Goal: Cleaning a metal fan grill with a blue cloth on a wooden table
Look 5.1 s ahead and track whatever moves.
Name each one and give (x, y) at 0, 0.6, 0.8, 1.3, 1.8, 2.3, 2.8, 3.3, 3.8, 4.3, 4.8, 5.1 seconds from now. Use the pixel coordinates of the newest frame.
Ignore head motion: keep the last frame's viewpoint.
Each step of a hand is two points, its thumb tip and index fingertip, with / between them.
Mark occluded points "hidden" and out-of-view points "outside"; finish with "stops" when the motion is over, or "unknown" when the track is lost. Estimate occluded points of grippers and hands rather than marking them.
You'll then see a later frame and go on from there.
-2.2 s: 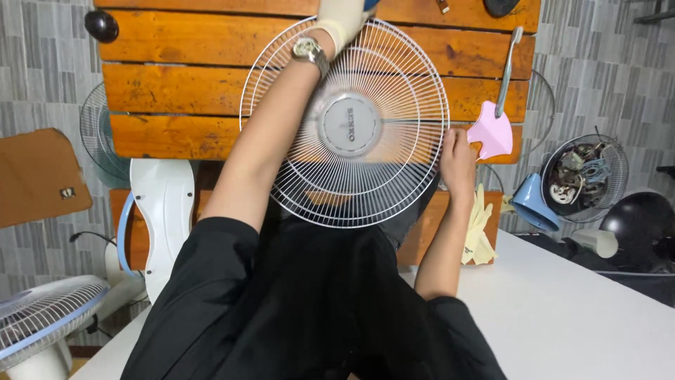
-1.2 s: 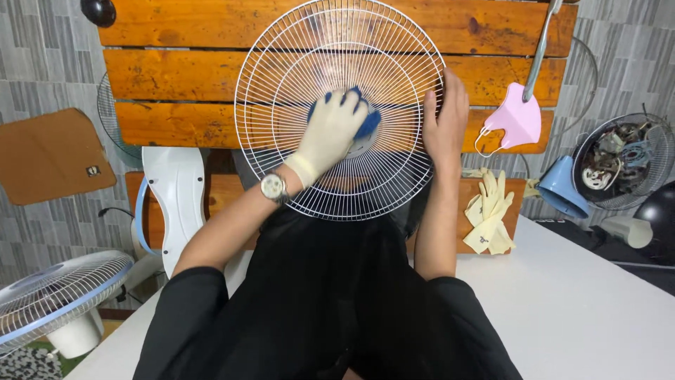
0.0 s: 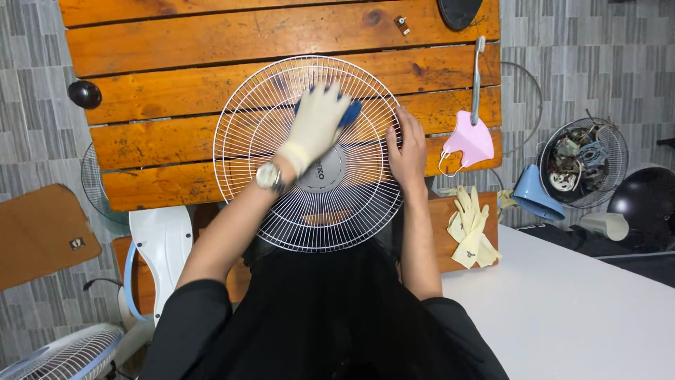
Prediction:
blue cloth: (337, 109) (342, 130) (369, 87) (377, 73) (328, 157) (354, 120) (381, 79) (356, 121) (327, 169) (389, 84) (370, 104) (310, 174)
left hand: (340, 125)/(345, 103) (346, 137)/(353, 125) (374, 100)/(380, 81) (384, 85)/(384, 68) (335, 168)/(338, 151) (360, 128)/(367, 117) (392, 87)/(391, 73) (356, 137)/(364, 120) (334, 177)/(337, 165) (395, 92)/(400, 78) (378, 106)/(385, 100) (312, 168)/(317, 167)

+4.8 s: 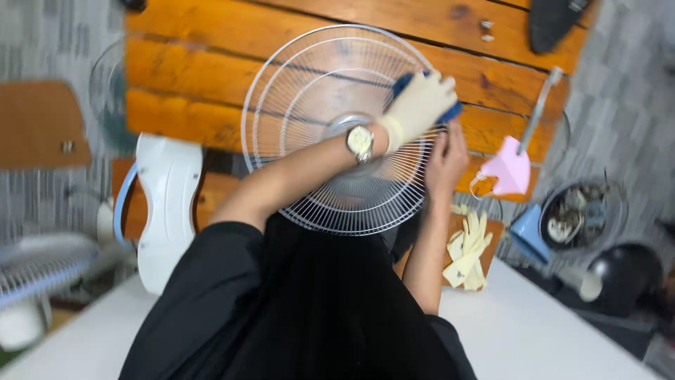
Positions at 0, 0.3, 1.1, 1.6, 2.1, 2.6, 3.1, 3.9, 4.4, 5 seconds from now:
blue cloth: (430, 99) (354, 154) (456, 77) (405, 120) (349, 151) (349, 152) (348, 152) (345, 162) stops
left hand: (438, 105)/(447, 101) (358, 147)/(365, 148) (460, 85)/(466, 77) (398, 135)/(418, 119) (355, 166)/(356, 150) (355, 166)/(355, 150) (355, 169)/(355, 152) (354, 177)/(353, 160) stops

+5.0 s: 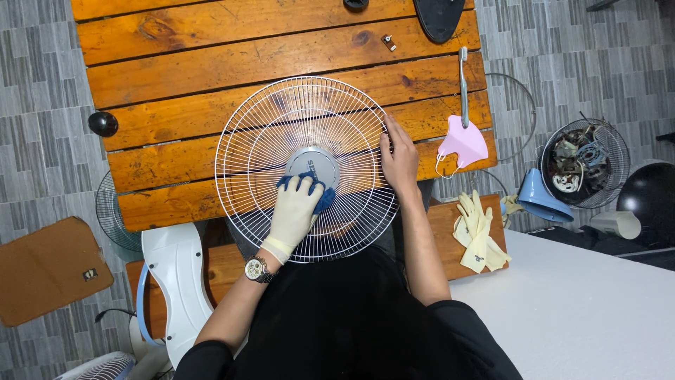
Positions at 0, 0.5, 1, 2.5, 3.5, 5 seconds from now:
blue cloth: (314, 192) (313, 192) (312, 192) (317, 189) (320, 185) (378, 88)
left hand: (325, 203)/(320, 188) (325, 202)/(320, 188) (319, 208)/(320, 186) (328, 197)/(324, 178) (335, 191)/(329, 175) (391, 95)/(387, 78)
right hand: (384, 135)/(384, 115) (384, 137)/(385, 116) (384, 137)/(386, 121) (388, 138)/(388, 119) (387, 138)/(387, 119) (393, 137)/(399, 119)

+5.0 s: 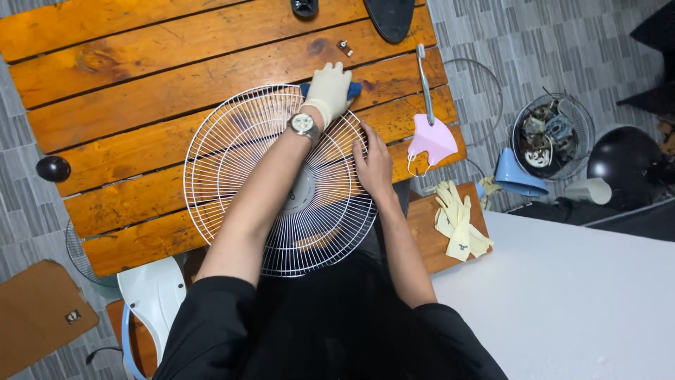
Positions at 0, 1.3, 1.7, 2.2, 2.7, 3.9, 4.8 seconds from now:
white metal fan grill: (285, 184) (283, 184) (284, 169) (290, 161) (295, 175) (274, 206) (273, 202)
blue cloth: (337, 91) (282, 212) (283, 205) (307, 111) hidden (289, 145) (292, 199)
left hand: (352, 96)/(345, 79) (288, 231)/(291, 208) (288, 220)/(290, 194) (318, 115)/(305, 113) unknown
right hand: (357, 140)/(361, 122) (372, 197)/(381, 200) (372, 184)/(375, 176) (370, 166)/(371, 168) (376, 176)/(379, 157) (345, 182)/(350, 153) (321, 167)/(327, 136)

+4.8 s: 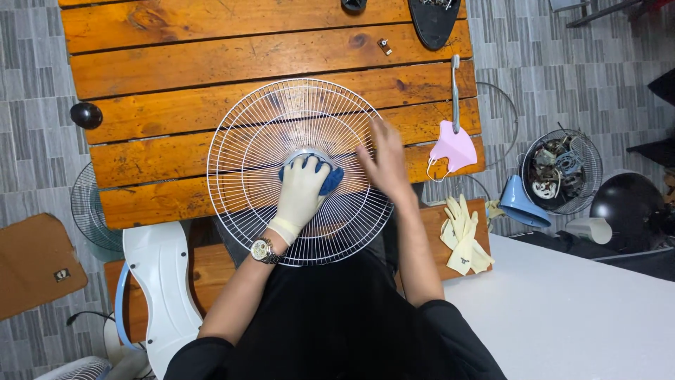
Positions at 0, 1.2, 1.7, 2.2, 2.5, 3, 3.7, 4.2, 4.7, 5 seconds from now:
blue cloth: (322, 176) (321, 175) (321, 175) (322, 176) (319, 175) (309, 171) (316, 146) (317, 145) (335, 82) (337, 73)
left hand: (333, 184)/(326, 170) (336, 183)/(327, 168) (335, 184)/(327, 168) (335, 184)/(327, 169) (328, 190)/(330, 165) (300, 170)/(309, 151) (312, 147)/(325, 122) (317, 162)/(332, 133) (347, 93)/(341, 85) (350, 79)/(341, 76)

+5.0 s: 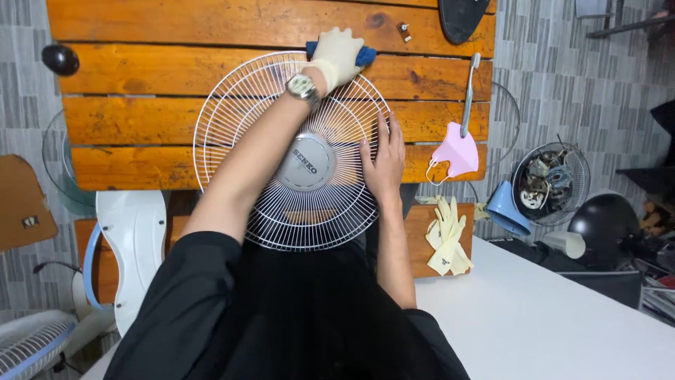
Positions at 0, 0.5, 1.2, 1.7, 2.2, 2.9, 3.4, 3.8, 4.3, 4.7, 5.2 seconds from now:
blue cloth: (350, 53) (315, 170) (374, 53) (364, 65) (289, 171) (377, 73) (322, 121) (290, 157) (370, 69) (359, 88) (276, 176)
left hand: (364, 61)/(354, 57) (335, 193)/(332, 164) (403, 82)/(403, 77) (395, 86)/(389, 72) (309, 200)/(312, 179) (401, 93)/(399, 78) (341, 154)/(344, 137) (317, 183)/(319, 167) (399, 90)/(398, 76) (378, 118)/(382, 99) (303, 202)/(303, 183)
right hand: (364, 140)/(380, 114) (368, 140)/(383, 114) (373, 141)/(393, 117) (373, 142)/(398, 119) (364, 144)/(389, 121) stops

